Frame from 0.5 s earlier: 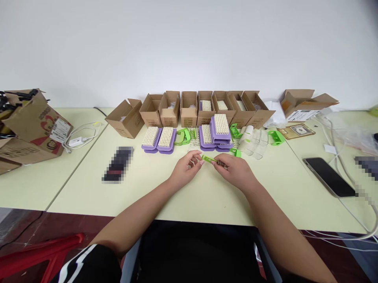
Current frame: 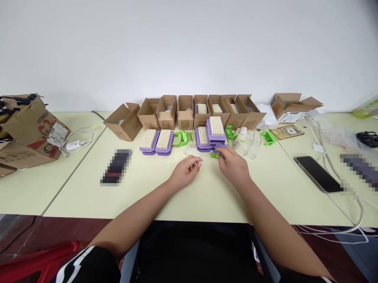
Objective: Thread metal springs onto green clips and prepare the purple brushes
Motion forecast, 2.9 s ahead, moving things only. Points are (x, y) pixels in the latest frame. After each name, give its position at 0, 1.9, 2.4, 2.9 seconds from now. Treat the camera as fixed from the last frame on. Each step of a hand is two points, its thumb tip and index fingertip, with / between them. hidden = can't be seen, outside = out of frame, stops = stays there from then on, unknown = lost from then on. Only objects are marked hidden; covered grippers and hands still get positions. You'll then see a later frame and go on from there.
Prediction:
left hand: (201, 165)/(204, 162) (198, 118)/(199, 110) (199, 119)/(198, 111) (197, 119)/(196, 116)

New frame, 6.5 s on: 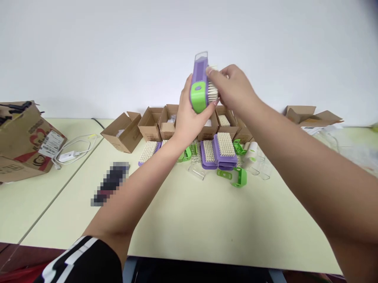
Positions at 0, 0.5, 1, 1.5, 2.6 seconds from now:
purple scrub brush: (203, 83) (196, 162) (196, 170) (194, 193) (191, 170)
green U-shaped end cap: (198, 96) (186, 132) (176, 161) (208, 181) (176, 157)
clear plastic cover: (201, 61) (191, 119) (182, 167) (174, 208) (205, 194)
slim metal screwdriver: hidden (243, 166) (221, 191) (224, 183) (215, 194)
left hand: (219, 104)/(196, 72) (176, 160)/(182, 150) (188, 177)/(190, 158) (203, 193)/(206, 178) (184, 167)/(180, 151)

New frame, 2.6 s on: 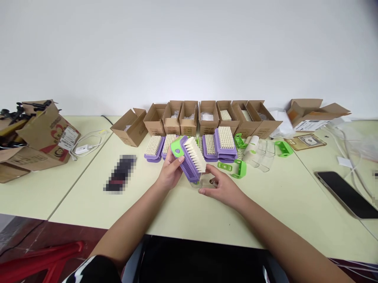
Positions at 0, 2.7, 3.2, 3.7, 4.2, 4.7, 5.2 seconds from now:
purple scrub brush: (191, 159) (188, 160) (194, 168) (199, 182) (195, 182) (198, 186) (202, 166)
green U-shaped end cap: (177, 148) (185, 143) (197, 150) (209, 166) (207, 169) (210, 173) (221, 166)
clear plastic cover: (204, 182) hidden (275, 178) (277, 168) stops
slim metal screwdriver: (213, 182) hidden (296, 162) (299, 162) (271, 177) (237, 195) (234, 194)
left hand: (184, 156)/(181, 142) (180, 153)/(192, 152) (186, 161)/(199, 160) (195, 175)/(204, 181) (195, 177)/(205, 175) (198, 179)/(207, 182) (180, 151)/(198, 158)

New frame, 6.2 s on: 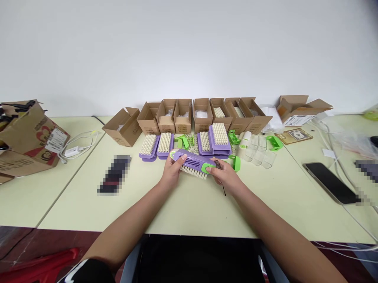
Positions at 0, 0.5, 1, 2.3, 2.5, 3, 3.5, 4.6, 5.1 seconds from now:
purple scrub brush: (193, 164) (179, 158) (173, 155) (174, 155) (169, 154) (169, 185) (186, 182) (180, 185) (180, 185)
slim metal screwdriver: (223, 186) (227, 187) hidden (234, 171) (245, 166) (243, 166) (240, 165) (227, 167) (222, 176)
left hand: (186, 156)/(183, 151) (167, 146)/(172, 147) (159, 144)/(166, 142) (162, 145)/(169, 144) (154, 142)/(161, 141) (182, 171)/(186, 159) (193, 197)/(191, 177) (189, 155)/(192, 149) (182, 148)/(190, 151)
right hand: (205, 168)/(207, 165) (207, 169)/(208, 165) (205, 182)/(208, 169) (227, 159)/(225, 161) (244, 152)/(241, 157) (242, 153)/(238, 158) (239, 154)/(235, 159) (219, 167)/(218, 169) (213, 175)/(214, 170)

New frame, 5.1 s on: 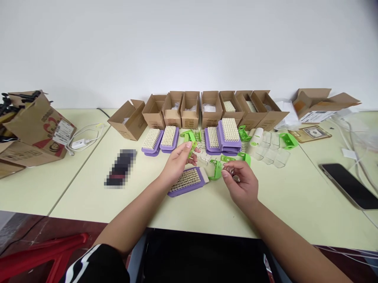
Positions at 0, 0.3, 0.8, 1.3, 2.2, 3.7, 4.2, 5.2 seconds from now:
flat green clip: (193, 149) (189, 145) (186, 146) (189, 144) (205, 150) (206, 151) (211, 149) (216, 165)
slim metal screwdriver: (233, 175) (228, 177) (220, 183) (216, 185) (241, 165) (226, 170) (232, 152) (250, 160)
metal coil spring: (204, 160) (203, 159) (201, 163) (200, 156) (210, 163) (212, 165) (212, 164) (225, 195)
left hand: (191, 143)/(199, 147) (190, 144)/(191, 151) (186, 143)/(186, 144) (188, 137)/(186, 139) (204, 147)/(206, 147) (207, 148)/(209, 147) (211, 151)/(213, 146) (220, 164)/(217, 165)
right hand: (223, 173)/(225, 168) (218, 176)/(220, 169) (210, 182)/(213, 179) (205, 185)/(207, 176) (243, 166)/(238, 160) (222, 173)/(217, 166) (225, 150)/(222, 154) (251, 160)/(243, 154)

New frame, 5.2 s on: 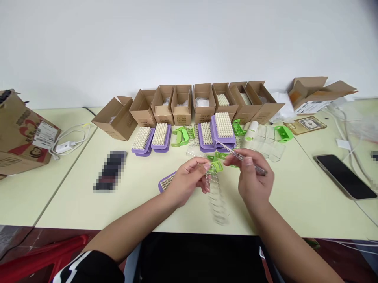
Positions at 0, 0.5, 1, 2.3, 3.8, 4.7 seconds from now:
slim metal screwdriver: (243, 160) (227, 167) (248, 179) (236, 188) (224, 184) (229, 180)
metal coil spring: (217, 198) (226, 202) (217, 198) (219, 189) (209, 188) (215, 184)
left hand: (211, 164)/(209, 165) (209, 167)/(215, 163) (207, 167)/(214, 164) (205, 164)/(212, 163) (201, 163)/(205, 167) (201, 163)/(205, 164)
right hand: (244, 159)/(236, 152) (217, 166)/(216, 160) (232, 170)/(230, 176) (218, 174)/(223, 184) (211, 174)/(209, 177) (214, 171)/(213, 176)

